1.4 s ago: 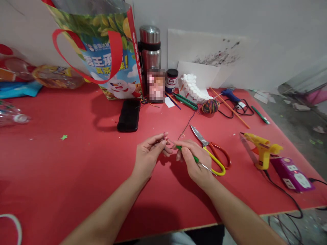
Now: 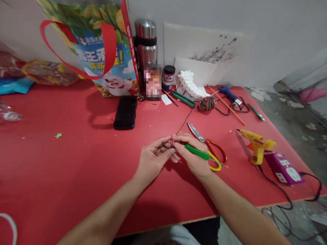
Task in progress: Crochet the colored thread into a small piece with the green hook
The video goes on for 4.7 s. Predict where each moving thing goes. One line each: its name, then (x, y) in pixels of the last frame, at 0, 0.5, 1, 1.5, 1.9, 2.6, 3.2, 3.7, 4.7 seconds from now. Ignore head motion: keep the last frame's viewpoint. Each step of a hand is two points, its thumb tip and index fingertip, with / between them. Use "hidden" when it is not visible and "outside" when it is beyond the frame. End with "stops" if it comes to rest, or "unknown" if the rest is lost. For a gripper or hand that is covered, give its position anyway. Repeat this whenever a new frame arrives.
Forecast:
green crochet hook: (197, 152) (200, 147) (199, 148) (198, 149) (195, 156) (186, 160) (187, 158) (188, 158) (191, 150)
left hand: (177, 149)/(175, 137) (174, 148)/(172, 135) (175, 148)/(174, 136) (174, 147)/(173, 135) (172, 145)/(169, 133) (170, 143)/(166, 131) (169, 142)/(165, 129) stops
right hand: (176, 143)/(174, 139) (177, 142)/(176, 140) (177, 142)/(176, 140) (175, 146)/(176, 142) (174, 145)/(172, 144) (173, 153)/(168, 146) (177, 151)/(170, 144) (178, 150)/(171, 145) (180, 144)/(177, 140)

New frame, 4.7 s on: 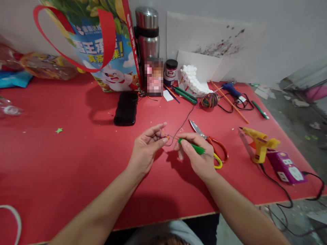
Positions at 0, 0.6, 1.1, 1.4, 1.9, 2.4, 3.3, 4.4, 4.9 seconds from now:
green crochet hook: (193, 147) (191, 142) (192, 146) (191, 151) (189, 144) (189, 145) (186, 153) (184, 158) (186, 154)
multicolored thread crochet piece: (168, 137) (168, 137) (168, 138) (168, 139) (167, 138) (167, 137) (171, 141) stops
left hand: (170, 139)/(165, 123) (170, 139)/(165, 125) (171, 140)/(165, 125) (171, 139)/(164, 124) (170, 139)/(164, 124) (171, 139)/(164, 124) (172, 141)/(165, 125) (174, 145)/(165, 126) (174, 144)/(167, 125)
right hand: (182, 141)/(178, 137) (184, 136)/(180, 133) (182, 142)/(179, 137) (176, 147)/(171, 142) (177, 141)/(178, 136) (180, 142)/(178, 139) (176, 148)/(175, 142) (174, 153)/(175, 142) (177, 151)/(176, 141)

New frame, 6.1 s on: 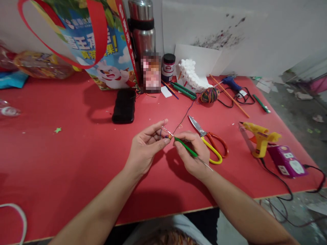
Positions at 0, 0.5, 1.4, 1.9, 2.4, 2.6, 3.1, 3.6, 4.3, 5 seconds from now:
green crochet hook: (187, 148) (186, 150) (189, 150) (194, 150) (190, 152) (189, 152) (195, 145) (199, 144) (202, 144) (198, 152)
left hand: (172, 140)/(166, 121) (172, 139)/(165, 121) (171, 139)/(164, 120) (173, 141)/(166, 122) (172, 139)/(165, 122) (172, 139)/(166, 122) (170, 139)/(166, 122) (168, 143)/(171, 125) (168, 144)/(173, 127) (166, 143)/(176, 130)
right hand: (176, 145)/(175, 138) (176, 146)/(173, 138) (176, 144)/(176, 135) (181, 146)/(174, 140) (176, 145)/(173, 139) (175, 146)/(171, 138) (180, 142)/(177, 138) (187, 141)/(180, 140) (187, 141)/(182, 141) (183, 146)/(174, 149)

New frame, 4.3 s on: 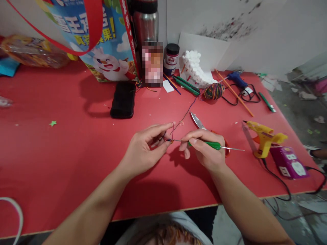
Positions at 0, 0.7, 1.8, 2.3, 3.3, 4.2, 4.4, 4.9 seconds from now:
green crochet hook: (205, 144) (200, 152) (183, 171) (187, 164) (196, 155) (182, 174) (185, 169) (188, 164)
multicolored thread crochet piece: (170, 140) (169, 141) (169, 145) (164, 133) (166, 135) (168, 142) (170, 140) (169, 137)
left hand: (169, 143)/(175, 124) (166, 141)/(178, 127) (166, 142)/(177, 126) (167, 136)/(163, 115) (167, 136)/(165, 116) (164, 141)/(177, 124) (166, 141)/(177, 124) (171, 138)/(167, 119)
right hand: (190, 139)/(184, 139) (185, 145)/(176, 148) (171, 153)/(162, 148) (175, 154)/(166, 148) (182, 145)/(173, 144) (172, 154)/(164, 150) (174, 152)/(166, 147) (176, 153)/(167, 146)

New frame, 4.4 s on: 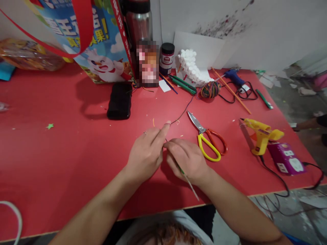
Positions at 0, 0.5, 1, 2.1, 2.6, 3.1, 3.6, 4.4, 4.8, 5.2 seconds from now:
green crochet hook: (180, 168) (183, 163) (191, 153) (192, 152) (189, 153) (197, 143) (199, 135) (204, 141) (195, 165) (182, 167)
multicolored thread crochet piece: (166, 140) (164, 137) (165, 136) (162, 135) (162, 135) (165, 139) (171, 145) (169, 143) (168, 141) (163, 137)
left hand: (162, 141)/(173, 124) (166, 137)/(163, 119) (167, 139)/(163, 119) (162, 137)/(161, 118) (162, 135)/(159, 117) (162, 140)/(173, 124) (172, 146)/(174, 126) (169, 146)/(174, 126) (166, 143)/(173, 126) (166, 139)/(160, 118)
right hand: (169, 151)/(162, 147) (171, 152)/(161, 146) (176, 143)/(169, 140) (176, 141)/(170, 142) (175, 143)/(168, 143) (180, 133)/(177, 143) (192, 123)/(183, 137) (188, 132)/(183, 142) (170, 154)/(169, 156) (166, 162)/(159, 150)

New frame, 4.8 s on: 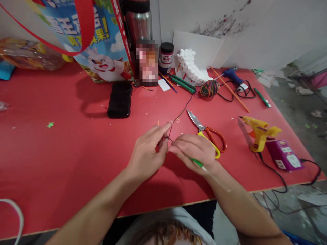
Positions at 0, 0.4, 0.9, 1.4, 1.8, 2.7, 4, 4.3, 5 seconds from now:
green crochet hook: (195, 161) (182, 163) (182, 143) (181, 138) (176, 134) (171, 123) (181, 151) (181, 152) (186, 150)
multicolored thread crochet piece: (168, 138) (163, 134) (163, 133) (158, 131) (155, 129) (150, 125) (167, 137) (164, 134) (163, 131)
left hand: (166, 140)/(173, 123) (166, 135)/(160, 116) (164, 134)/(157, 114) (162, 132)/(154, 111) (157, 129)/(147, 108) (151, 124)/(145, 117) (167, 138)/(168, 125) (166, 136)/(165, 122) (165, 134)/(161, 118)
right hand: (171, 150)/(170, 152) (166, 158)/(160, 146) (168, 140)/(171, 135) (172, 141)/(172, 131) (177, 139)/(176, 131) (197, 124)/(186, 123) (169, 140)/(170, 145) (175, 142)/(172, 138) (171, 148)/(172, 140)

